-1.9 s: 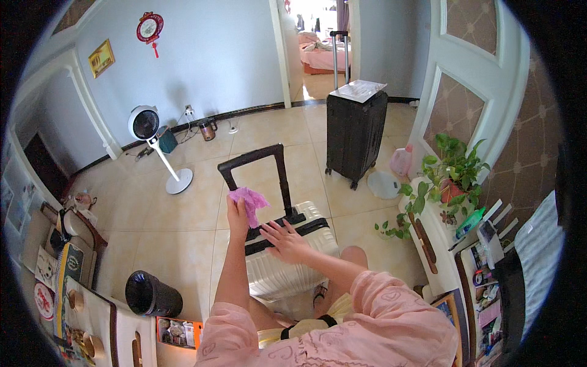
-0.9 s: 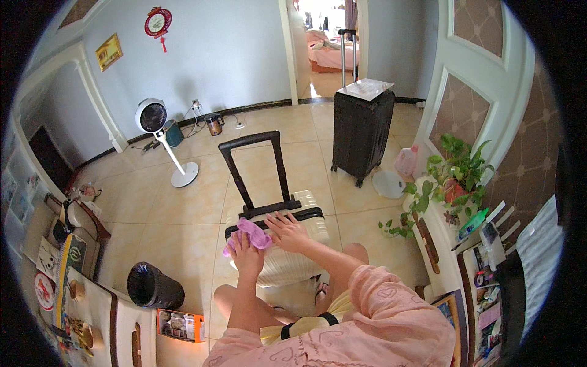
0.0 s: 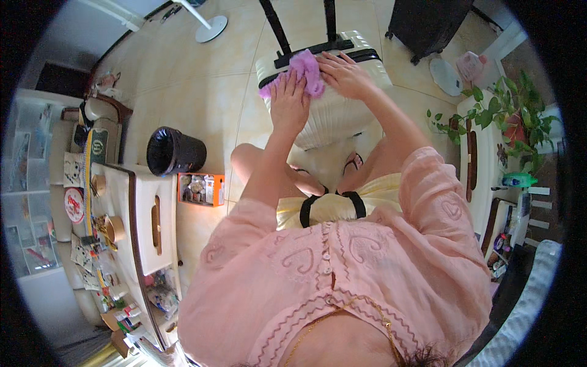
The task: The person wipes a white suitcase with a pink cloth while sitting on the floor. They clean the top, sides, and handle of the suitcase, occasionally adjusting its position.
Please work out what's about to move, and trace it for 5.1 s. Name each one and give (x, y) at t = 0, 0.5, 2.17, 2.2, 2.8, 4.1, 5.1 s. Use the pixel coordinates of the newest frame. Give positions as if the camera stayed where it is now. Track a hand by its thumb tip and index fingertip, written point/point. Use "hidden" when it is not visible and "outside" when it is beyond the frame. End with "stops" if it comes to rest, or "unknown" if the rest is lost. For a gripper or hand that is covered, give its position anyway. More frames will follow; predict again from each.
white ribbed suitcase with black handle: (323, 96) (324, 94) (299, 93) (299, 92) (298, 92) (322, 88) (301, 79)
pink cloth: (299, 73) (304, 106) (279, 70) (281, 72) (278, 77) (285, 81) (311, 93)
left hand: (304, 93)/(301, 77) (300, 122)/(299, 105) (283, 87)/(277, 72) (287, 89)/(281, 74) (283, 79)/(271, 68) (280, 83)/(272, 70) (308, 99)/(299, 85)
right hand: (323, 78)/(316, 63) (323, 77)/(313, 63) (310, 88)/(303, 72) (309, 88)/(302, 72) (293, 96)/(292, 75) (324, 99)/(313, 71) (330, 85)/(320, 76)

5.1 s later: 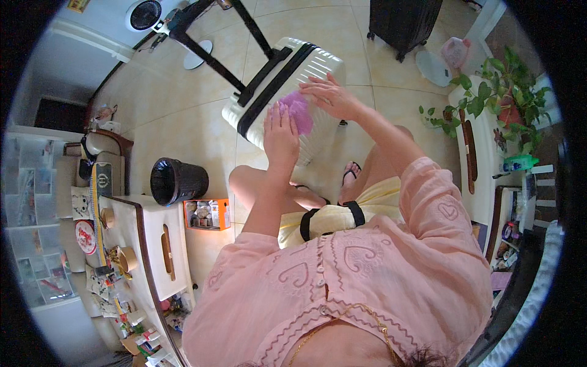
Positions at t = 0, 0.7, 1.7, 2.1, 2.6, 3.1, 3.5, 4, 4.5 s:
white ribbed suitcase with black handle: (284, 99) (289, 132) (255, 179) (255, 181) (249, 196) (249, 201) (251, 200) (249, 201) (245, 206)
pink cloth: (295, 112) (342, 81) (249, 133) (246, 131) (245, 152) (255, 159) (230, 147) (227, 145) (233, 152)
left hand: (293, 118)/(284, 106) (309, 116)/(299, 93) (248, 148)/(225, 143) (243, 151)/(232, 143) (209, 154)/(197, 148) (217, 158)/(205, 151) (227, 159)/(214, 148) (211, 157)/(202, 150) (214, 158)/(204, 151)
right hand: (314, 101)/(303, 92) (338, 90)/(340, 82) (253, 141)/(251, 141) (246, 134)/(242, 130) (236, 150)/(231, 154) (240, 154)/(238, 157) (234, 143)/(228, 151) (236, 160)/(225, 153) (242, 165)/(231, 157)

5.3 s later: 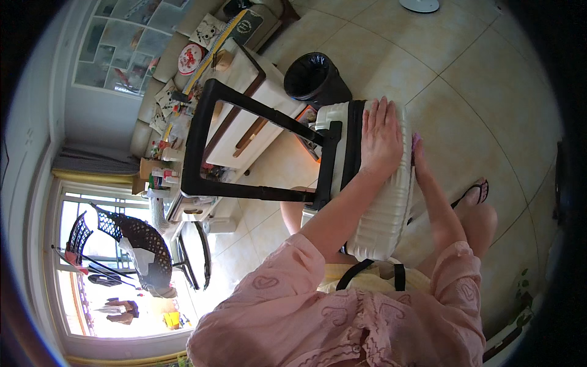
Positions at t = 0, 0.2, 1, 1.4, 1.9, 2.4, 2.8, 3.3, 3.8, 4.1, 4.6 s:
pink cloth: (415, 144) (415, 129) (410, 113) (403, 100) (403, 101) (421, 124) (420, 121) (410, 110) (405, 118) (413, 144) (398, 127)
right hand: (422, 131)/(412, 123) (419, 130)/(409, 119) (408, 131)/(403, 115) (410, 129)/(399, 104) (414, 126)/(405, 106) (426, 120)/(419, 114) (416, 123)/(408, 114) (409, 114)/(403, 106) (407, 125)/(402, 115) (407, 139)/(406, 135) (401, 144)/(402, 123)

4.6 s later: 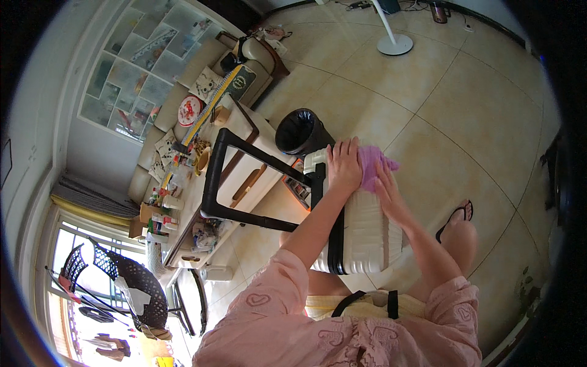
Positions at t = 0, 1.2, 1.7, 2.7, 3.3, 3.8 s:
pink cloth: (374, 166) (384, 184) (387, 193) (377, 172) (395, 176) (376, 166)
left hand: (359, 153)/(353, 139) (345, 146)/(340, 134) (344, 143)/(339, 132) (341, 144)/(335, 132) (343, 144)/(338, 133) (347, 145)/(341, 133)
right hand: (377, 180)/(378, 162) (373, 189)/(369, 181) (373, 194)/(370, 188) (376, 181)/(370, 173) (403, 159)/(390, 162) (375, 169)/(374, 160)

